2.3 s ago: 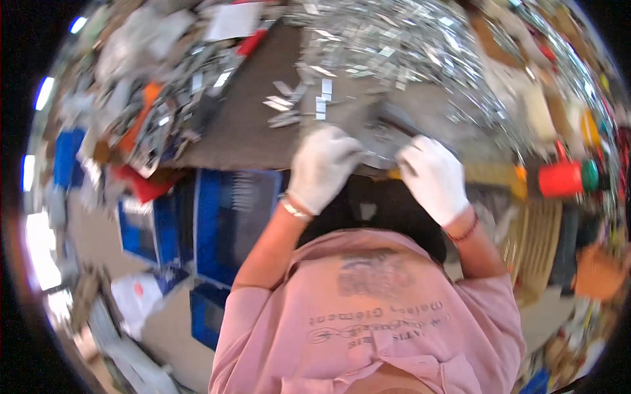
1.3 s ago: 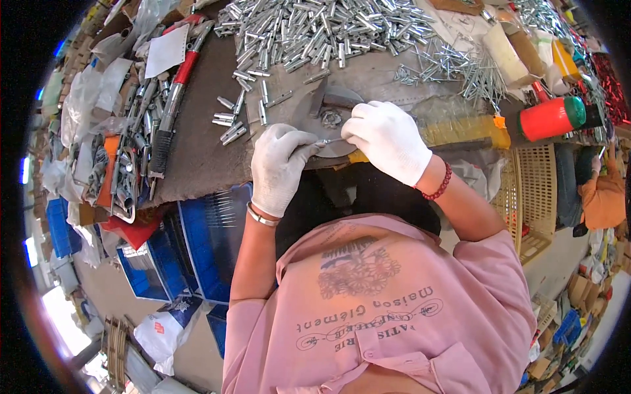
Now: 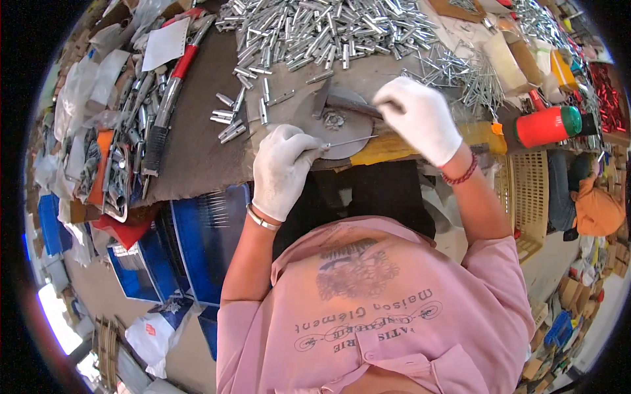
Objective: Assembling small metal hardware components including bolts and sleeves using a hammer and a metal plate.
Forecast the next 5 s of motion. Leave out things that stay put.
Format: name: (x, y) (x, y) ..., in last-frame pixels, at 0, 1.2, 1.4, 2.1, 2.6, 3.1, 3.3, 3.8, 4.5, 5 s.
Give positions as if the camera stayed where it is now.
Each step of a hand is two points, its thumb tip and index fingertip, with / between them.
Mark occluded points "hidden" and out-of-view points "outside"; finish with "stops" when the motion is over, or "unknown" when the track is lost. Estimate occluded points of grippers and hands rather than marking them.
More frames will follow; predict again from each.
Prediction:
hammer with dark handle: (345, 103) (347, 106) (355, 121) (347, 113) stops
silver metal sleeve: (322, 147) (318, 146) (317, 145) (317, 147) (320, 146) (276, 161) (223, 200) hidden hidden hidden
thin metal rod: (352, 141) (347, 142) (347, 141) (344, 150) (339, 176) (302, 195) (256, 218) hidden hidden hidden
left hand: (317, 153)/(316, 149) (317, 153)/(312, 149) (313, 154)/(309, 149) (312, 157)/(309, 149) (313, 170)/(302, 145) (284, 181)/(267, 161) (234, 209)/(222, 199) (230, 225)/(224, 226) (199, 173)/(194, 171) (238, 136)/(233, 129)
right hand: (385, 104)/(380, 99) (374, 122)/(362, 98) (383, 144)/(367, 113) (363, 155)/(368, 148) (349, 195)/(342, 180) (343, 190)/(328, 159) (360, 153)/(344, 129) (369, 150)/(351, 128) (348, 174)/(333, 161) (428, 105)/(428, 102)

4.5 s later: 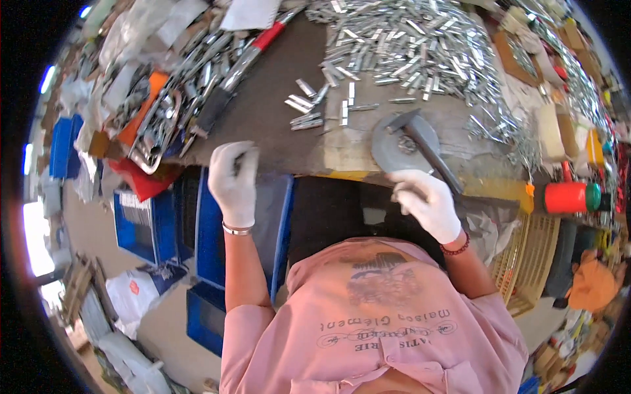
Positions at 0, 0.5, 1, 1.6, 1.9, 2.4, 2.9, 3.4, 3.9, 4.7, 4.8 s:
hammer with dark handle: (424, 145) (424, 145) (424, 145) (424, 145) (424, 145) (424, 145) (424, 145) (424, 145) (424, 145) (424, 145) (413, 136)
silver metal sleeve: (308, 125) (303, 123) (373, 153) (379, 159) (379, 161) (382, 163) stops
thin metal rod: hidden hidden hidden (395, 163) (393, 161) (393, 162) (394, 163) (407, 163) (411, 163) (395, 163) (410, 163)
left hand: (250, 153)/(246, 150) (302, 129)/(299, 122) (363, 155)/(364, 150) (374, 165)/(374, 158) (373, 165)/(375, 158) stops
right hand: (400, 195)/(388, 180) (479, 151)/(479, 149) (478, 131)/(477, 128) (409, 167)/(408, 167) (407, 164)/(405, 163) (407, 166)/(404, 164) (408, 163)/(405, 160) (483, 144)/(484, 142) (451, 142)/(451, 141) (404, 159)/(404, 152) (421, 145)/(423, 130)

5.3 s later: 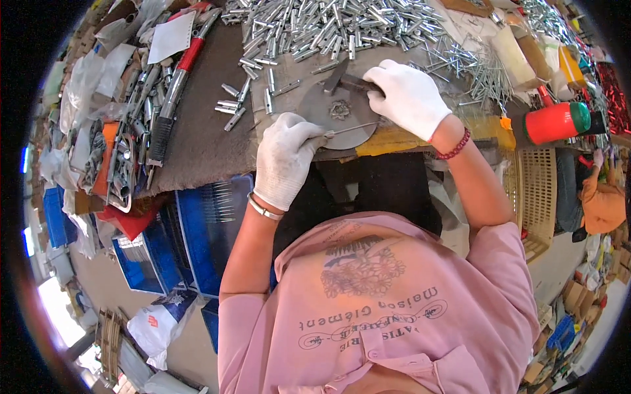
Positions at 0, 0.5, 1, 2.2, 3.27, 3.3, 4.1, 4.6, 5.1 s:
hammer with dark handle: (359, 85) (346, 129) (361, 119) (353, 100) stops
silver metal sleeve: (326, 135) (324, 138) (327, 134) (313, 144) hidden hidden hidden hidden hidden
thin metal rod: (356, 127) (360, 127) (343, 128) (330, 176) hidden hidden hidden hidden hidden
silver metal sleeve: (235, 119) (235, 119) (235, 119) (235, 119) (235, 119) (235, 119) (233, 116) (302, 130) (315, 132)
thin metal rod: hidden hidden hidden hidden hidden hidden hidden (426, 50) (357, 125)
left hand: (320, 142)/(318, 136) (322, 141)/(320, 135) (323, 140)/(319, 135) (315, 165)/(295, 136) (226, 217)/(222, 222) (222, 219)/(220, 224) (235, 117)/(228, 105) (298, 135)/(297, 122) (312, 136)/(312, 125)
right hand: (376, 96)/(371, 83) (382, 145)/(358, 130) (385, 144)/(366, 123) (337, 197)/(332, 182) (385, 138)/(371, 120) (382, 140)/(368, 122) (444, 99)/(445, 95) (439, 67)/(435, 67) (375, 124)/(372, 121)

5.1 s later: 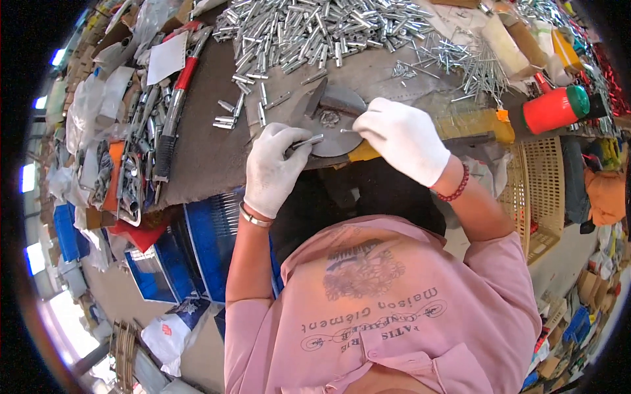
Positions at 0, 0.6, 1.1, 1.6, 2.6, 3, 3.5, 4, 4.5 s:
hammer with dark handle: (341, 105) (341, 105) (341, 105) (341, 105) (341, 105) (347, 104) (351, 116) (346, 109) (346, 109)
silver metal sleeve: (309, 141) (314, 139) (320, 142) (317, 142) (314, 145) (318, 142) (319, 141) (319, 141) (311, 155)
thin metal rod: (349, 131) (332, 136) (330, 140) (347, 133) (347, 133) (347, 133) (347, 132) (341, 158) (335, 181)
left hand: (307, 145)/(306, 134) (312, 142)/(309, 136) (312, 147)/(312, 140) (315, 148)/(312, 143) (313, 147)/(312, 140) (316, 147)/(313, 140) (315, 147)/(312, 140) (311, 150)/(307, 134) (314, 173)/(303, 146)
right hand: (367, 128)/(364, 126) (349, 135)/(347, 134) (345, 138)/(340, 136) (411, 83)/(409, 84) (329, 136)/(328, 135) (370, 115)/(359, 95) (374, 134)/(357, 106) (355, 170)/(354, 158) (340, 198)/(337, 191)

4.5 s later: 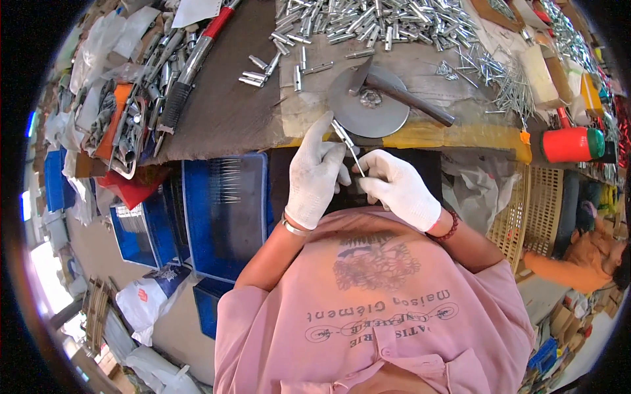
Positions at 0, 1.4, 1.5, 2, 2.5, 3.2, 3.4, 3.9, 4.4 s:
silver metal sleeve: (297, 78) (297, 78) (297, 78) (292, 78) (310, 92) (337, 115) (345, 122) (352, 121) (351, 123)
left hand: (338, 152)/(330, 123) (215, 205)/(211, 210) (195, 194)/(194, 197) (298, 87)/(288, 58) (353, 106)/(346, 88) (363, 122)/(364, 118) (346, 125)/(343, 119) (348, 127)/(349, 118) (345, 128)/(346, 123)
right hand: (361, 183)/(358, 175) (396, 125)/(391, 104) (393, 127)/(388, 107) (395, 136)/(393, 122) (470, 86)/(469, 74) (417, 121)/(416, 117) (394, 124)/(393, 124) (390, 124)/(389, 124) (387, 121)/(388, 117)

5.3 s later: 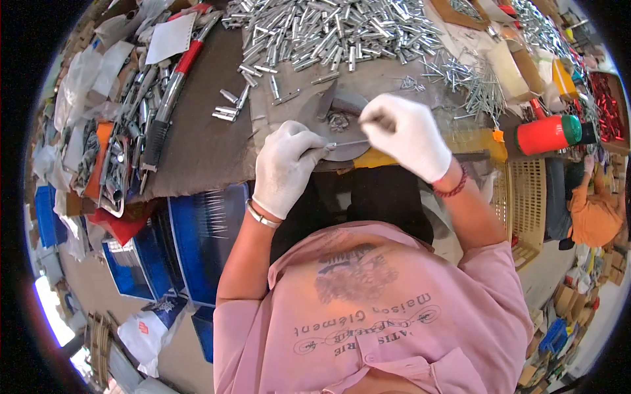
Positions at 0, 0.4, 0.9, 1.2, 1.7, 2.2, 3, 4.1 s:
hammer with dark handle: (345, 106) (345, 106) (345, 106) (376, 115) (349, 113) (363, 103) stops
silver metal sleeve: (327, 147) (321, 149) (324, 148) (327, 146) (329, 149) (331, 149) (201, 233) hidden
thin metal rod: (352, 143) (339, 144) (351, 143) (358, 140) (352, 142) (345, 176) hidden hidden
left hand: (320, 153)/(319, 149) (321, 153)/(320, 148) (323, 152)/(321, 148) (320, 153)/(318, 147) (319, 154)/(318, 146) (314, 168)/(308, 142) (220, 228)/(208, 225) (218, 134)/(214, 127)
right hand: (371, 122)/(370, 116) (343, 143)/(341, 139) (367, 132)/(359, 115) (393, 137)/(385, 112) (377, 143)/(371, 124) (353, 192)/(349, 185) (384, 120)/(378, 98) (363, 143)/(357, 131)

